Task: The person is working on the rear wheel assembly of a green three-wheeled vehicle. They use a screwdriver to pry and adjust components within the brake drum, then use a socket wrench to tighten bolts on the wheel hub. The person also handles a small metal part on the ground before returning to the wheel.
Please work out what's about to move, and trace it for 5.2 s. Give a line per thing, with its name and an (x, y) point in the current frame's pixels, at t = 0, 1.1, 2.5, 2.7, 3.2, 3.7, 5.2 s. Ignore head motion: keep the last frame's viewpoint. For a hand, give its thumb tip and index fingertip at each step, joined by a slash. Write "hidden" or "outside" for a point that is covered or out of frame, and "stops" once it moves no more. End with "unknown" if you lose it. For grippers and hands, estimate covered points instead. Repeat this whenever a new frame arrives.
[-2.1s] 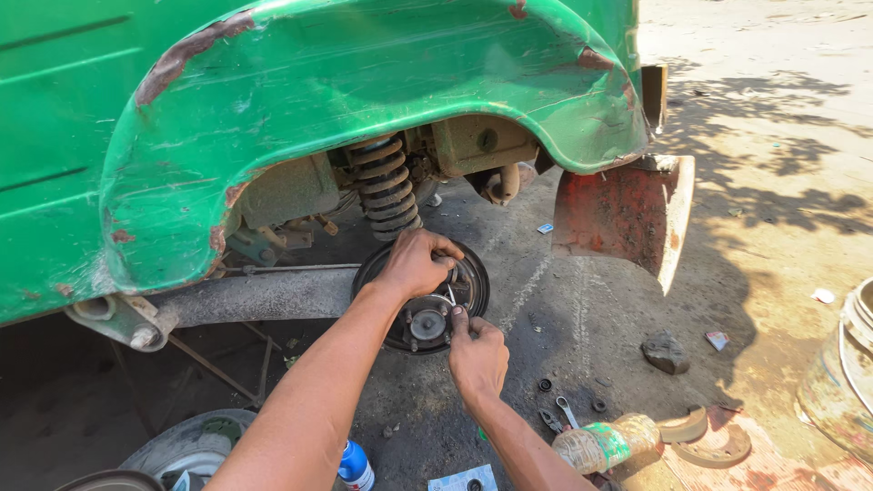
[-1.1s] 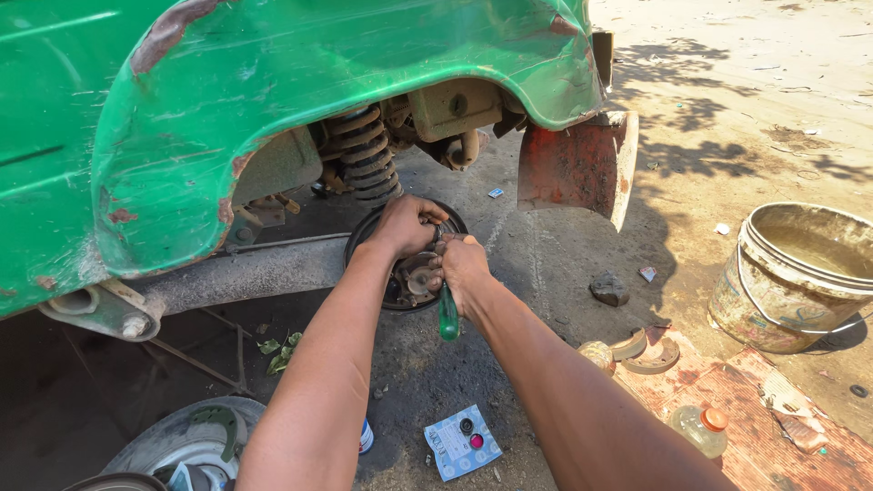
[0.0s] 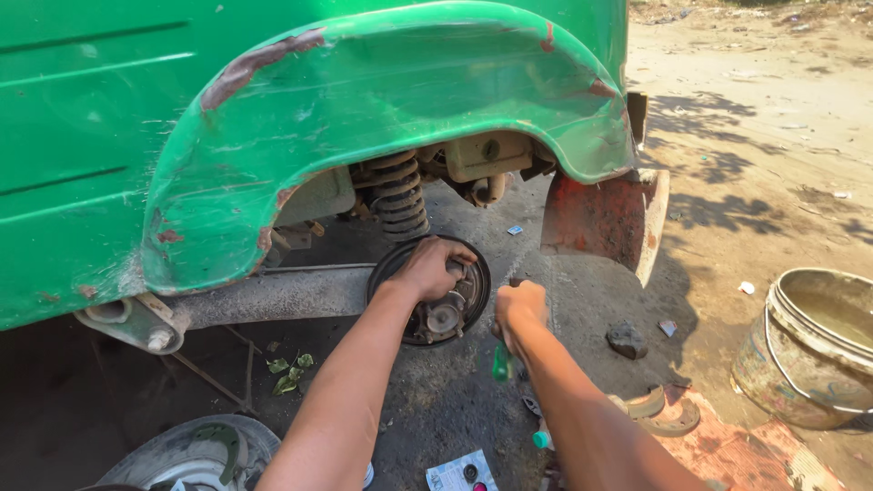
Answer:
green-handled screwdriver: (506, 341) (448, 334) (487, 318) (490, 314) (486, 319) (557, 290) (496, 208)
left hand: (456, 272)/(472, 258) (454, 265)/(466, 254) (456, 285)/(462, 255) (458, 288)/(460, 269) (448, 286)/(462, 270) (464, 290)/(464, 252) (472, 292)/(461, 253)
right hand: (504, 293)/(501, 294) (451, 274)/(451, 283) (465, 269)/(476, 283) (469, 269)/(467, 276) (470, 280)/(464, 283) (505, 274)/(516, 286) (489, 262)/(495, 261)

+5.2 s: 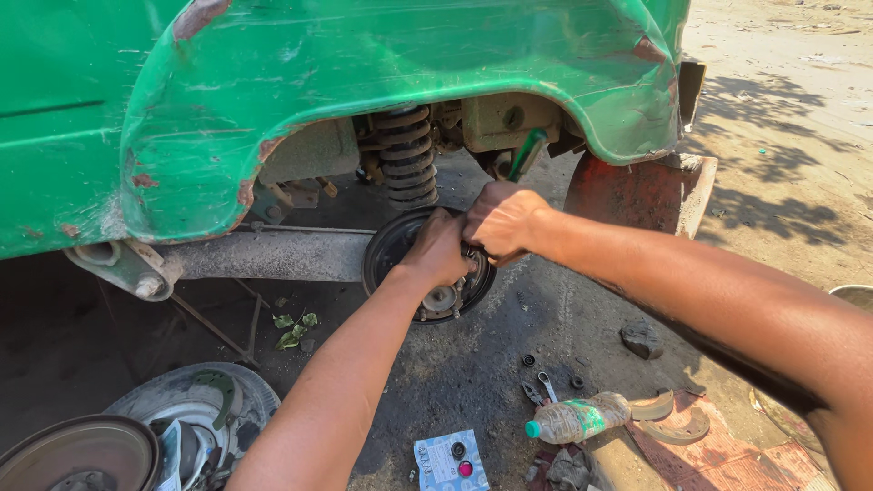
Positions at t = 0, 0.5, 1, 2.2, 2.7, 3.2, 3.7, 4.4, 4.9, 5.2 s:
green-handled screwdriver: (510, 181) (517, 283) (513, 299) (479, 305) (456, 303) (454, 292) (468, 287) (463, 283) (452, 305) (488, 306)
left hand: (475, 270)/(468, 226) (470, 263)/(473, 225) (470, 256)/(469, 241) (460, 242)/(469, 238) (474, 231)/(475, 231) (475, 249)/(469, 239) (471, 245)/(469, 240) (476, 250)/(468, 242) (471, 257)/(464, 248) (456, 251)/(466, 241)
right hand: (496, 240)/(503, 239) (482, 268)/(497, 277) (477, 272)/(472, 254) (460, 264)/(461, 263) (468, 257)/(460, 258) (470, 250)/(462, 251) (479, 257)/(464, 250) (464, 252)/(452, 247) (463, 254)/(460, 250) (474, 259)/(467, 260)

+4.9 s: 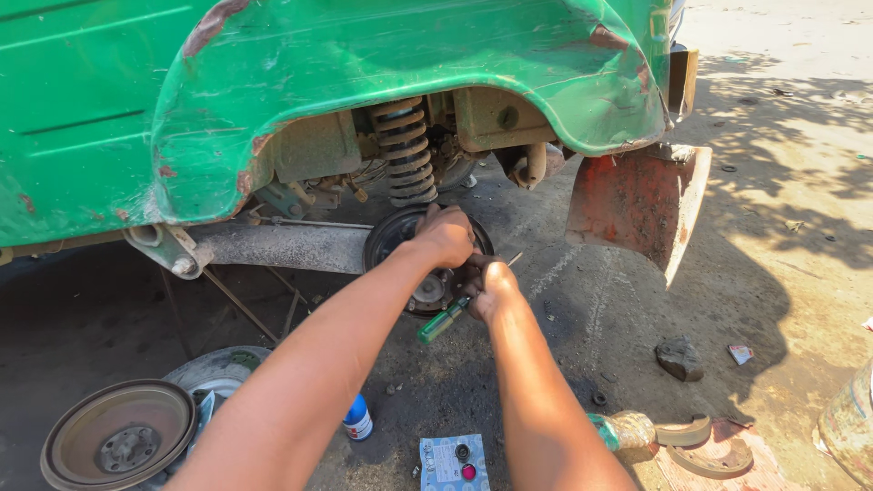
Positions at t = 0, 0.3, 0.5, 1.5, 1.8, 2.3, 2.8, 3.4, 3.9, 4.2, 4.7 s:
green-handled screwdriver: (461, 304) (486, 304) (484, 293) (486, 293) (485, 289) (482, 279) (482, 306) (471, 303) (467, 296) (470, 292) (481, 293)
left hand: (471, 254)/(466, 246) (457, 248)/(469, 240) (447, 257)/(475, 242) (461, 251)/(476, 244) (454, 241)/(470, 245) (446, 248)/(459, 245) (469, 262)/(465, 247) (447, 275)/(469, 252) (443, 268)/(466, 252) (447, 269)/(470, 248) (442, 259)/(469, 242)
right hand: (474, 254)/(471, 251) (473, 256)/(468, 257) (462, 253)/(467, 253) (464, 253)/(468, 253) (459, 255)/(465, 254) (456, 260)/(462, 258) (469, 268)/(464, 259) (467, 256)/(464, 259) (464, 252)/(464, 255) stops

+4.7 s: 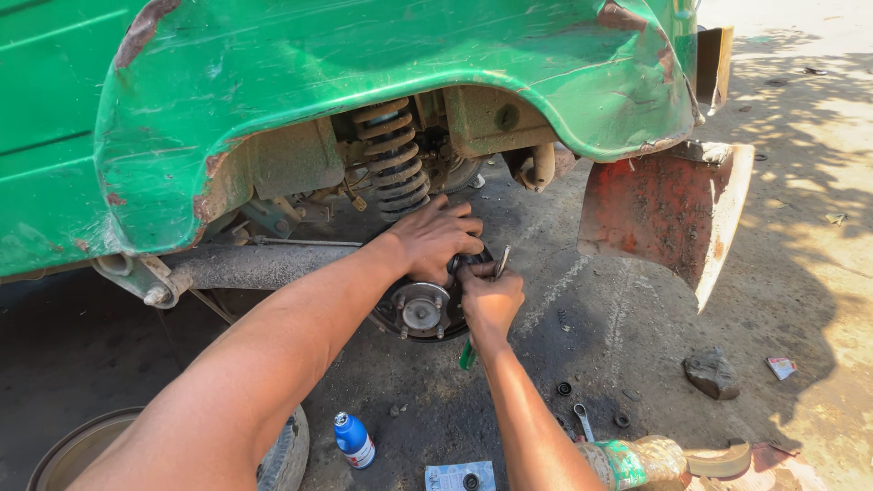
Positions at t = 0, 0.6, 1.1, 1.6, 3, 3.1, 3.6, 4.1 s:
green-handled screwdriver: (483, 314) (547, 312) (538, 304) (543, 297) (553, 302) (538, 303) stops
right hand: (466, 264)/(472, 273) (488, 273)/(493, 270) (472, 268)/(483, 274) (476, 284)/(488, 280) (477, 271)/(485, 277) (476, 276)/(485, 282) (481, 277)/(487, 286) (479, 286)/(488, 286)

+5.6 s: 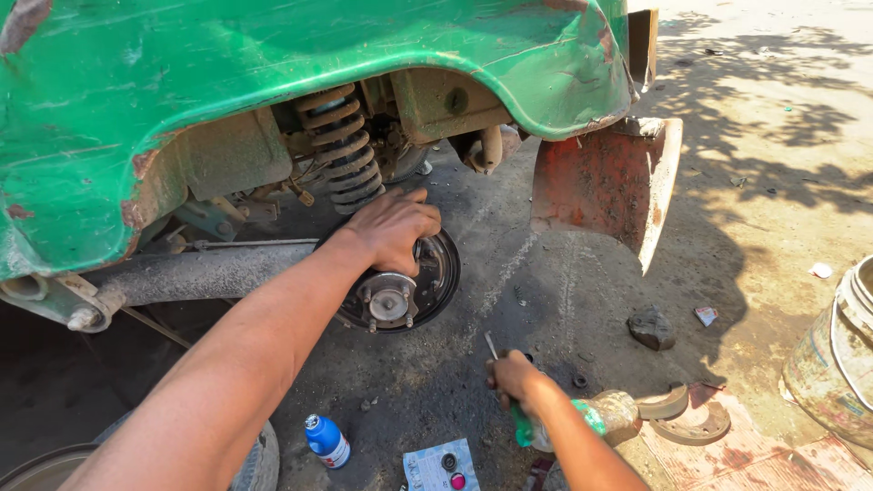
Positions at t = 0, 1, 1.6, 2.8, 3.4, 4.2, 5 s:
green-handled screwdriver: (509, 389) (501, 256) (499, 256) (492, 254) (493, 249) (504, 257) (487, 247)
left hand: (406, 267)/(429, 238) (402, 273)/(423, 242) (403, 275)/(424, 243) (402, 269)/(413, 241) (396, 265)/(409, 243) (396, 261)/(404, 245) (397, 271)/(417, 240)
right hand: (489, 359)/(482, 363) (580, 251)/(565, 244) (571, 250)/(561, 270) (558, 242)/(549, 261) (561, 237)/(551, 256) (563, 245)/(551, 263) (552, 226)/(543, 244)

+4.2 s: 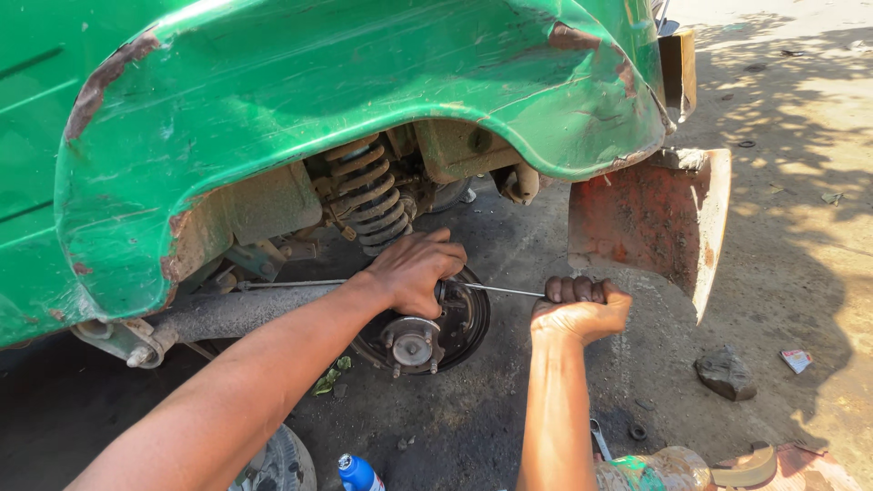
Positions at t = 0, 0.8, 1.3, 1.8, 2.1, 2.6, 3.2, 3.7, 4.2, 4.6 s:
green-handled screwdriver: (540, 295) (521, 284) (533, 291) (545, 295) (504, 302) (516, 297) (526, 298) (527, 284) (527, 292) (539, 287)
left hand: (425, 300)/(434, 283) (426, 310)/(447, 278) (445, 310)/(448, 279) (438, 310)/(440, 282) (436, 314)/(435, 284) (433, 312)/(431, 283) (435, 311)/(426, 283) (434, 311)/(430, 282) (436, 311)/(431, 283) (442, 313)/(451, 271)
right hand: (606, 282)/(592, 302) (592, 263)/(582, 282) (598, 270)/(588, 292) (601, 281)/(591, 297) (565, 289)/(555, 305) (585, 278)/(574, 297) (593, 285)/(584, 302) (597, 271)/(586, 286) (595, 274)/(586, 290) (599, 268)/(588, 284)

